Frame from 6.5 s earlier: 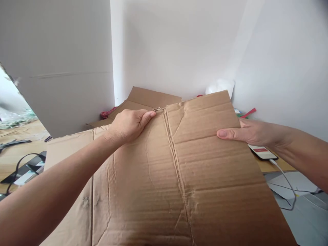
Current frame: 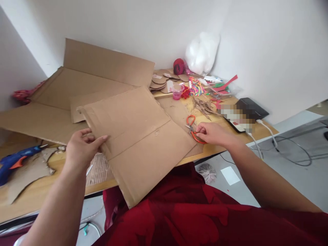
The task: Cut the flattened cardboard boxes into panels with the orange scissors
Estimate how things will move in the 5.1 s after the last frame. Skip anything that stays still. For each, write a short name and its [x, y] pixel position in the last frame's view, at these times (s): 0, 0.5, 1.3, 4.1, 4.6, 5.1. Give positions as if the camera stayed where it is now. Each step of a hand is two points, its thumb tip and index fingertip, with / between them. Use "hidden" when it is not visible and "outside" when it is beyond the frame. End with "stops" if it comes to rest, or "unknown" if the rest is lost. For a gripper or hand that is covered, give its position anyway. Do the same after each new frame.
folded flattened cardboard box: [138, 140] [151, 121] [165, 119] hidden [159, 116] [155, 114]
orange scissors: [193, 129] [203, 130] [195, 128] [122, 143] stops
left hand: [109, 136]/[96, 133] [117, 127]/[110, 119] [142, 121]/[142, 118] unknown
right hand: [197, 135]/[197, 135] [207, 129]/[203, 128] [201, 129]/[198, 133] [133, 143]/[142, 143] [139, 143]/[144, 146] [137, 142]/[146, 143]

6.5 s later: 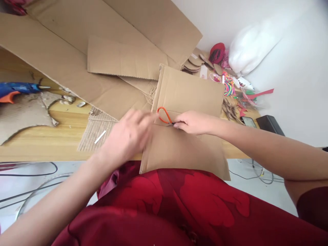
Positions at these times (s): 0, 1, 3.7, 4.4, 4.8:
folded flattened cardboard box: [187, 135] [187, 141] [190, 142] stops
orange scissors: [168, 120] [148, 124] [146, 129] [150, 128] [151, 127]
left hand: [152, 134]/[161, 119] [145, 156]/[157, 146] [145, 153]/[156, 141] stops
right hand: [175, 126]/[181, 130] [162, 129]/[165, 131] [165, 130]/[164, 137] [166, 130]/[169, 134] [168, 129]/[170, 134]

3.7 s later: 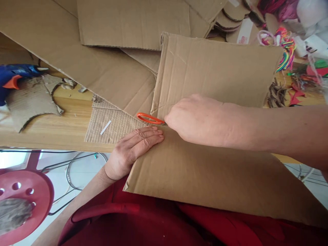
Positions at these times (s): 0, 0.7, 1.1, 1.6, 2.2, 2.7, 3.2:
folded flattened cardboard box: [213, 145] [212, 144] [212, 144] [213, 147] [210, 145] [203, 141] [202, 138]
orange scissors: [155, 120] [160, 119] [161, 118] [164, 121] [171, 122] [175, 123] [181, 125]
right hand: [178, 124]/[177, 131] [180, 123]/[182, 128] [182, 122]/[185, 128] [189, 125]/[188, 131] [195, 126]/[196, 132] [194, 129]/[198, 133] [205, 130]/[204, 136]

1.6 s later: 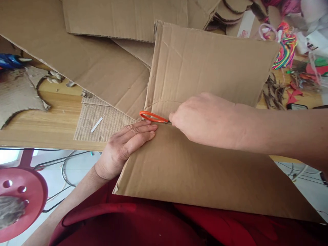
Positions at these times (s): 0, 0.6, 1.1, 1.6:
folded flattened cardboard box: [208, 146] [204, 145] [197, 140] [197, 137]
orange scissors: [159, 119] [166, 120] [170, 121] [177, 123]
right hand: [184, 123]/[183, 130] [191, 125]/[191, 131] [189, 127]/[194, 131] [201, 128]/[200, 134]

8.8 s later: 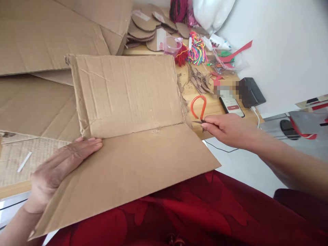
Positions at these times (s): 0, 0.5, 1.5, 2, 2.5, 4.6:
folded flattened cardboard box: [136, 133] [134, 128] [12, 83] [106, 133] outside [147, 208]
orange scissors: [199, 113] [203, 120] [246, 131] [253, 164] [251, 135] [219, 115]
left hand: [90, 170]/[100, 147] [89, 153]/[96, 137] unknown
right hand: [203, 126]/[212, 132] [198, 130]/[197, 126] [201, 148]/[211, 141] [200, 138]/[208, 131] [200, 113]/[208, 109] [190, 121]/[193, 121]

